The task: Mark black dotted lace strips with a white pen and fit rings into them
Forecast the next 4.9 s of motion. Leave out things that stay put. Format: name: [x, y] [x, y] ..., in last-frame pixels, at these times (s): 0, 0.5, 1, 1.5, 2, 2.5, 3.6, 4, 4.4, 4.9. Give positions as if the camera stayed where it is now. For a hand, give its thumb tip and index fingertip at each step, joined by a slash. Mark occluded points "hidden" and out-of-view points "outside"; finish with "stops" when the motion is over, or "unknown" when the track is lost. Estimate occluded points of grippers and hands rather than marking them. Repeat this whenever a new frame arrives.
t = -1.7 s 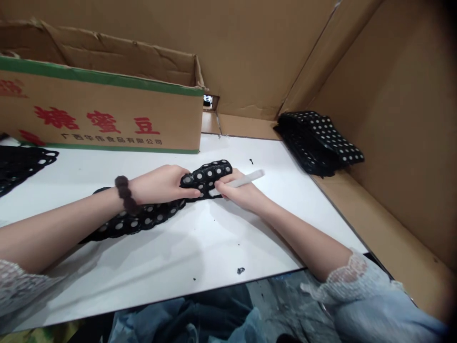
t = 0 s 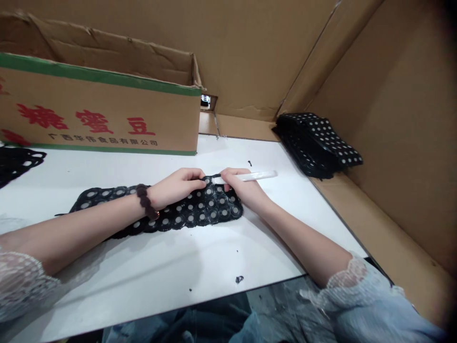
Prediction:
white marking pen: [246, 177] [245, 177] [229, 191] [243, 178] [244, 182] [244, 179] [233, 191] [246, 179] [243, 182] [240, 185]
left hand: [208, 182]/[206, 188] [206, 183]/[204, 188] [206, 184]/[197, 187] [207, 182]/[202, 188] [213, 194]/[208, 196] [212, 194]/[209, 195] [212, 192]/[209, 195] [209, 183]/[205, 185] [209, 197]/[202, 193] [208, 193]/[202, 194]
right hand: [224, 172]/[228, 189] [224, 173]/[228, 190] [214, 175]/[218, 187] [221, 179]/[230, 194] [221, 181]/[232, 194] [221, 180]/[228, 195] [216, 180]/[223, 193] [223, 179]/[230, 195] [219, 182]/[230, 196] [218, 182]/[229, 195]

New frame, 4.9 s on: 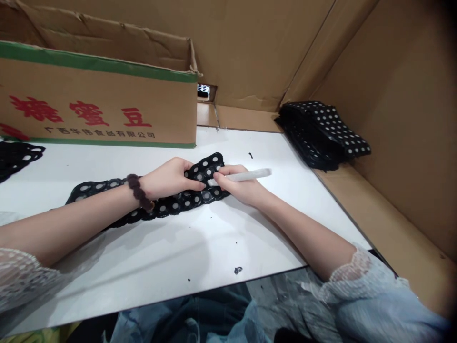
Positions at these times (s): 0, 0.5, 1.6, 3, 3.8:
white marking pen: [239, 177] [229, 188] [241, 181] [247, 171] [251, 170]
left hand: [206, 186]/[201, 187] [205, 186]/[199, 189] [205, 189]/[198, 190] [208, 172]/[210, 176] [208, 173]/[204, 181]
right hand: [216, 175]/[228, 188] [211, 175]/[220, 186] [214, 177]/[223, 192] [222, 163]/[227, 182] [224, 163]/[233, 181]

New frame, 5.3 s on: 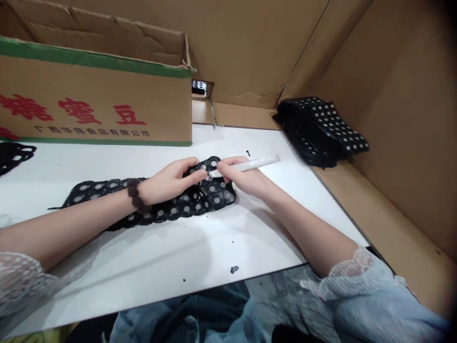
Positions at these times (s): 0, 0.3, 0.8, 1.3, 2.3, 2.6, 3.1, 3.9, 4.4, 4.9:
white marking pen: [243, 167] [246, 165] [242, 182] [232, 177] [246, 169] [245, 169] [240, 178] [244, 167] stops
left hand: [208, 173]/[200, 178] [208, 182]/[205, 183] [209, 180]/[207, 183] [208, 177]/[207, 179] [208, 185]/[210, 185] [208, 186]/[211, 185] [206, 185]/[209, 184] [206, 183]/[206, 177] [202, 182]/[206, 182] [204, 182]/[206, 181]
right hand: [219, 165]/[229, 181] [219, 166]/[232, 180] [213, 173]/[227, 184] [213, 166]/[222, 178] [218, 171]/[232, 181] [218, 170]/[232, 182] [212, 174]/[225, 185] [216, 168]/[223, 181] [216, 169]/[224, 182] [218, 163]/[217, 179]

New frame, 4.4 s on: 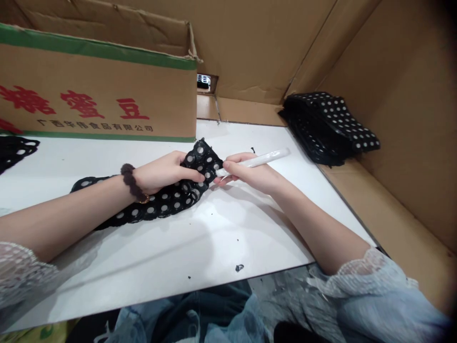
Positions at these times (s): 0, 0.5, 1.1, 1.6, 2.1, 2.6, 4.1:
white marking pen: [253, 162] [253, 162] [250, 167] [250, 175] [234, 187] [253, 163] [246, 168]
left hand: [206, 178]/[210, 178] [208, 178]/[210, 177] [210, 183]/[211, 181] [209, 182]/[208, 180] [210, 178]/[208, 177] [218, 183]/[206, 158] [205, 170]/[197, 179]
right hand: [221, 165]/[229, 178] [223, 158]/[222, 175] [220, 166]/[224, 183] [218, 174]/[233, 185] [213, 167]/[222, 180] [224, 156]/[233, 176] [219, 160]/[223, 179]

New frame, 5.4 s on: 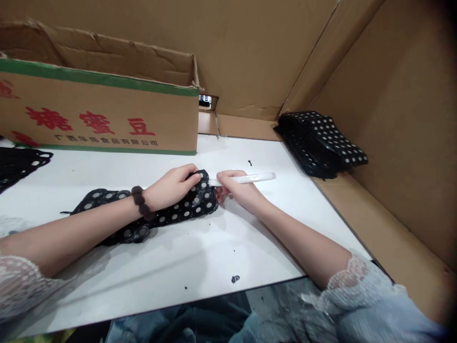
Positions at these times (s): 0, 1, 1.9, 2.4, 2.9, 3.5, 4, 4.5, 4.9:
white marking pen: [242, 179] [228, 197] [243, 179] [240, 181] [241, 180] [225, 197] [242, 179] [237, 190] [221, 202]
left hand: [203, 174]/[198, 182] [206, 186]/[200, 192] [200, 180]/[193, 180] [203, 187]/[198, 189] [204, 186]/[201, 189] [203, 185]/[199, 191] [206, 184]/[199, 185] [203, 187]/[197, 191] [203, 185]/[197, 190]
right hand: [217, 174]/[224, 191] [209, 180]/[218, 192] [216, 173]/[216, 189] [215, 176]/[215, 190] [214, 176]/[214, 191] [207, 177]/[212, 186] [216, 175]/[213, 190] [211, 180]/[210, 193] [206, 178]/[209, 186]

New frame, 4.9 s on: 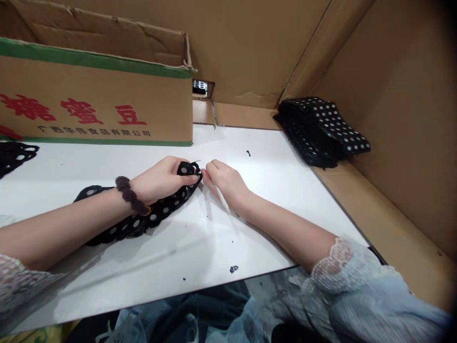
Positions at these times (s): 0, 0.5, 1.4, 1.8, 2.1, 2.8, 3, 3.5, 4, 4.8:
black dotted lace strip: [146, 213] [148, 206] [151, 197] [149, 188] [143, 194] [129, 180] [131, 180] [134, 181] [138, 181] [157, 193]
white marking pen: [218, 193] [262, 159] [240, 159] [230, 159] stops
small black ring: hidden hidden hidden hidden hidden hidden [194, 160] [208, 165] [198, 167] [187, 159]
left hand: [200, 177]/[194, 182] [205, 174]/[198, 178] [171, 182]/[160, 182] [156, 172]/[153, 165] [204, 176]/[193, 169] [197, 172]/[196, 179] [191, 161]/[191, 177] [198, 172]/[193, 178] [202, 167]/[195, 183] [182, 157]/[180, 171]
right hand: [203, 170]/[206, 178] [242, 145]/[240, 144] [226, 156]/[230, 167] [215, 166]/[220, 178] [214, 169]/[216, 179] [206, 178]/[211, 189] [211, 172]/[215, 184] [210, 167]/[214, 182] [211, 170]/[212, 181] [216, 164]/[218, 181]

